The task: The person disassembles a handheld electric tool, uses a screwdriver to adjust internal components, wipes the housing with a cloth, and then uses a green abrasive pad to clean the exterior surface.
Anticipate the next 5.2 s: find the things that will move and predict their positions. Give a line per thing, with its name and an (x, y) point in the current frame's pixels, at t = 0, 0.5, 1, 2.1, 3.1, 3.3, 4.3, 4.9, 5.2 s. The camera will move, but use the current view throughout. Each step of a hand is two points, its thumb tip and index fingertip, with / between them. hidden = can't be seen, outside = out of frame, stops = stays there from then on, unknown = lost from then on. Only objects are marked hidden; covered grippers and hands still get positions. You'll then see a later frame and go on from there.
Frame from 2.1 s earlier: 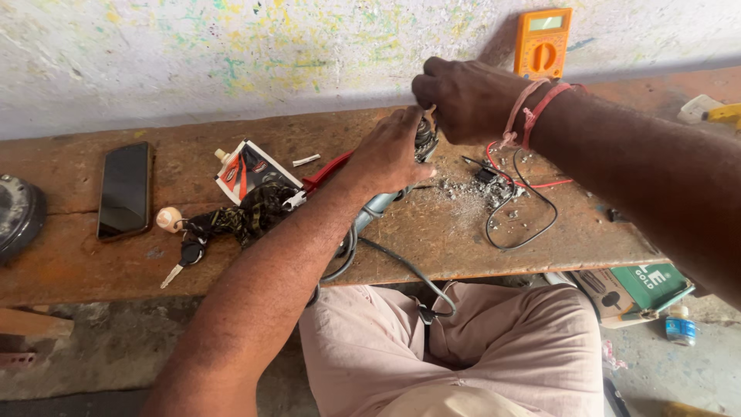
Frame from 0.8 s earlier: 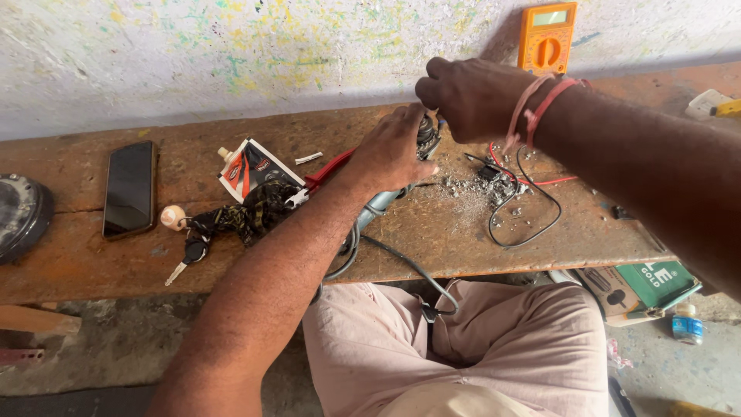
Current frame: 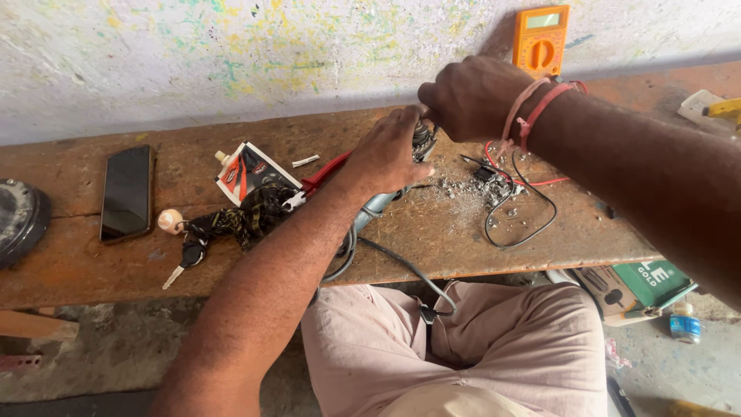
right hand: (439, 120)/(451, 105) (440, 115)/(442, 102) (435, 112)/(430, 101) (440, 113)/(451, 99) (439, 118)/(449, 105) (437, 118)/(426, 105) (441, 119)/(446, 103) (437, 115)/(426, 100) (446, 118)/(450, 103)

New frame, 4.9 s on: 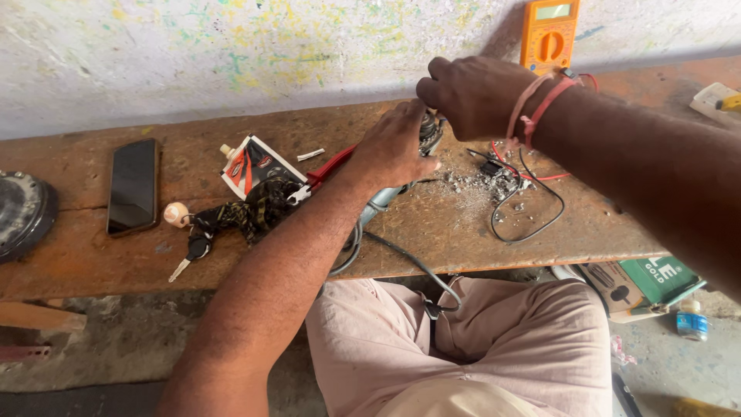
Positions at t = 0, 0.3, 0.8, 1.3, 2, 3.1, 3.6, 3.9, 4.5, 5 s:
teal corded angle grinder: (381, 196) (380, 198) (379, 199) (379, 210) (384, 219) (381, 223) stops
left hand: (435, 167)/(428, 108) (434, 167)/(425, 109) (438, 168)/(432, 105) (439, 188)/(417, 137) (447, 199)/(419, 130) (448, 195)/(424, 138) (447, 197)/(423, 146) (446, 197)/(423, 150) (443, 200)/(423, 142) (444, 196)/(426, 142)
right hand: (443, 110)/(432, 95) (451, 114)/(456, 99) (454, 118)/(470, 113) (489, 172)/(504, 161) (484, 169)/(494, 158) (486, 166)/(496, 167) (483, 171)/(495, 178) (482, 171)/(488, 178) (482, 174)/(485, 183) (479, 167)/(486, 172)

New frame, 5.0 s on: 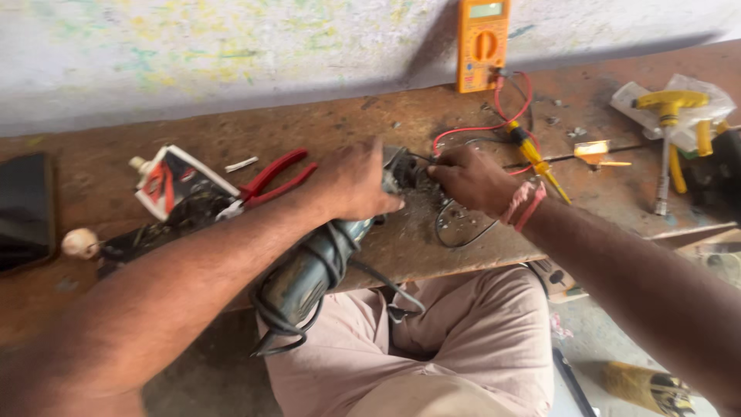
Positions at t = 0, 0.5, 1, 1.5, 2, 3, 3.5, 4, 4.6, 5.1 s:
blue-handled screwdriver: (439, 162) (439, 159) (447, 164) (455, 169) (464, 174) (434, 192) (428, 185) (415, 175) stops
right hand: (431, 170)/(438, 173) (443, 187)/(452, 176) (438, 188)/(449, 178) (431, 190)/(449, 181) (460, 178)/(467, 176) (429, 200)/(434, 185) (419, 191)/(438, 171) (412, 184)/(435, 178) (409, 166)/(423, 187) (428, 185)/(440, 178)

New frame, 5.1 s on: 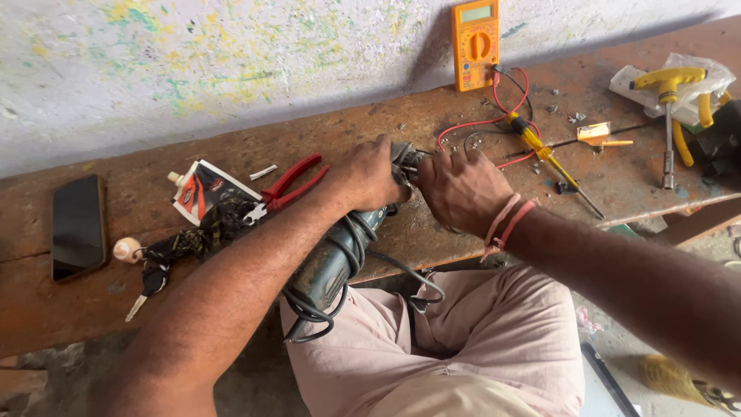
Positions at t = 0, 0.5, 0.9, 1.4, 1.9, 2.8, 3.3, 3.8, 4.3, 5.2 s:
blue-handled screwdriver: (417, 171) (415, 170) (413, 168) (414, 169) (471, 145) (448, 151) (439, 153) (435, 152) hidden hidden
right hand: (428, 179)/(438, 172) (428, 183)/(436, 172) (423, 178)/(436, 169) (414, 177)/(435, 179) (462, 147)/(463, 138) (442, 157)/(448, 147) (436, 159)/(445, 151) (433, 154)/(452, 154) (433, 158)/(447, 154) (419, 150)/(436, 159)

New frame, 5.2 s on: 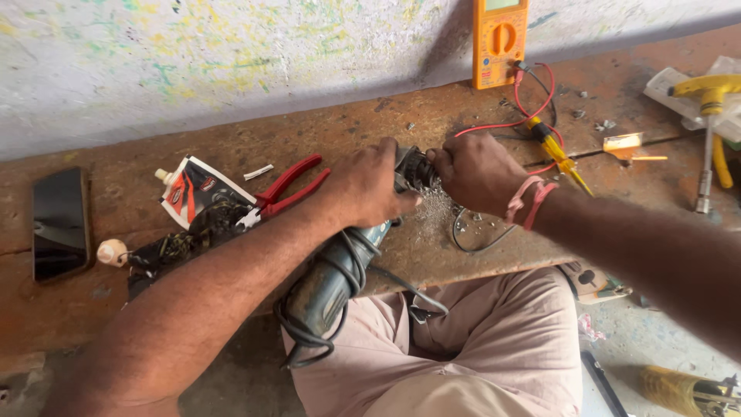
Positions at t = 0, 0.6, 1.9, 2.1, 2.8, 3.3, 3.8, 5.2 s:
teal corded angle grinder: (347, 249) (341, 240) (343, 242) (343, 242) (342, 250) (343, 248) (339, 235) (338, 233)
blue-handled screwdriver: hidden (457, 216) (437, 199) (433, 195) hidden hidden (504, 175) (452, 142)
left hand: (417, 203)/(388, 159) (411, 166)/(387, 153) (417, 196)/(384, 135) (414, 193)/(385, 139) (415, 191)/(384, 139) (408, 191)/(386, 156) (390, 166)/(386, 141) (389, 168)/(385, 144)
right hand: (429, 154)/(447, 165) (451, 221)/(459, 207) (437, 211)/(453, 199) (431, 204)/(453, 203) (423, 199)/(444, 203) (418, 192)/(436, 204) (494, 175)/(501, 163) (443, 150)/(454, 139)

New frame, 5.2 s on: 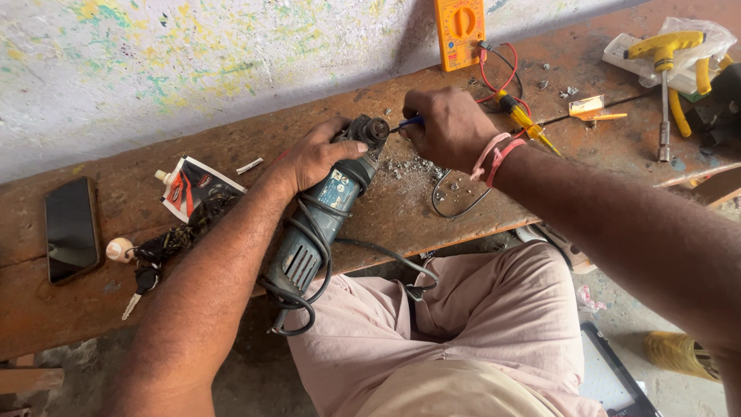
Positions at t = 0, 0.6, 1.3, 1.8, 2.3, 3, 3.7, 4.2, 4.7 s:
teal corded angle grinder: (323, 213) (321, 214) (321, 218) (318, 220) (337, 223) stops
blue-handled screwdriver: (413, 122) hidden hidden hidden (442, 135) (411, 161) (407, 162) (404, 154) (394, 153)
left hand: (361, 150)/(360, 133) (363, 151)/(363, 133) (363, 157)/(362, 140) (361, 159)/(362, 144) (393, 181)/(368, 122) (387, 179)/(371, 129) stops
right hand: (407, 129)/(414, 119) (405, 137)/(419, 116) (407, 142)/(412, 123) (408, 142)/(421, 138) (435, 144)/(437, 137) (414, 172)/(417, 157) (408, 175)/(411, 157) (398, 160)/(418, 147) (399, 162)/(417, 154)

